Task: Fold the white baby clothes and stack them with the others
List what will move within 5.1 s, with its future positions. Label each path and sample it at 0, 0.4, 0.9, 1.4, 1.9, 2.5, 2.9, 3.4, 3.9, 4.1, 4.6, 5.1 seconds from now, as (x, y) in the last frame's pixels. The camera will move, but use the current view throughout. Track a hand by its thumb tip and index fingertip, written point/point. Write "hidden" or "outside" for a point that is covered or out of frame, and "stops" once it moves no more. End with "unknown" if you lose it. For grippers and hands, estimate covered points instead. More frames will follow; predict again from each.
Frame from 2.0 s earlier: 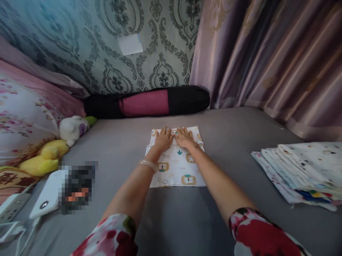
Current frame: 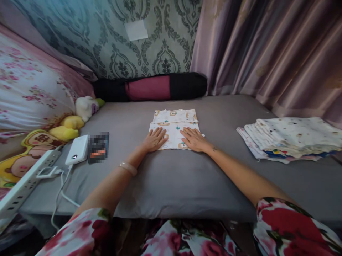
white baby garment with orange lion print: (175, 131) (175, 131) (175, 131) (176, 130) (175, 124) (175, 119) stops
left hand: (166, 138)/(166, 130) (173, 147)/(174, 143) (175, 147)/(175, 149) (155, 147)/(161, 144) (148, 125)/(149, 126) (152, 112)/(153, 112) (153, 111)/(154, 110) (154, 114)/(153, 114) (171, 114)/(170, 110) stops
right hand: (182, 139)/(180, 131) (185, 148)/(182, 141) (182, 151)/(181, 145) (204, 145)/(197, 144) (200, 126)/(198, 126) (196, 111)/(196, 112) (195, 110)/(196, 111) (196, 112)/(197, 114) (172, 114)/(171, 110) (172, 116)/(171, 111) (173, 117)/(172, 112) (174, 115)/(174, 110)

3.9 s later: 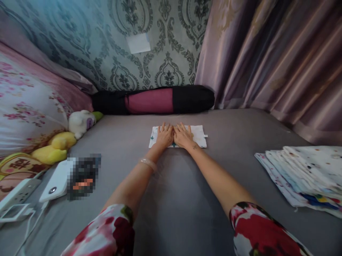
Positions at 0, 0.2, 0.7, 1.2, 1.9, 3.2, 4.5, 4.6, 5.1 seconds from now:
left hand: (173, 132)/(172, 126) (173, 133)/(173, 128) (173, 135)/(173, 128) (173, 133)/(171, 127) (168, 132)/(163, 128) (162, 131)/(157, 127) (176, 135)/(173, 128) (176, 135)/(174, 129) (157, 128)/(158, 124)
right hand: (175, 133)/(173, 126) (175, 135)/(173, 128) (175, 135)/(174, 128) (176, 134)/(177, 127) (181, 133)/(182, 127) (192, 129)/(198, 126) (180, 133)/(181, 127) (179, 134)/(180, 128) (169, 133)/(171, 126)

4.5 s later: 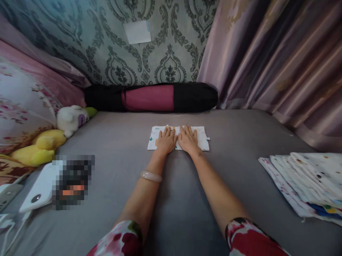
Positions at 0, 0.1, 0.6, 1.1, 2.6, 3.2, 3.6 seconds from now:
left hand: (176, 136)/(173, 129) (177, 136)/(174, 129) (157, 128)/(157, 124) (145, 129)/(147, 125) (162, 132)/(165, 125) (167, 136)/(170, 128) (171, 135)/(170, 128)
right hand: (180, 134)/(182, 127) (180, 135)/(181, 128) (169, 134)/(171, 126) (165, 135)/(168, 128) (169, 135)/(169, 128) (181, 133)/(184, 127) (184, 133)/(188, 127)

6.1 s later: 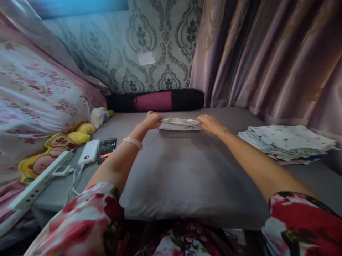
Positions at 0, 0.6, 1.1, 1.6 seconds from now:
white baby garment with orange lion print: (180, 124) (179, 138) stops
left hand: (160, 123)/(162, 123) (158, 145)/(166, 142) (159, 144)/(165, 141) (177, 135)/(178, 131)
right hand: (203, 122)/(196, 122) (202, 144)/(192, 141) (198, 143)/(194, 143) (179, 136)/(177, 131)

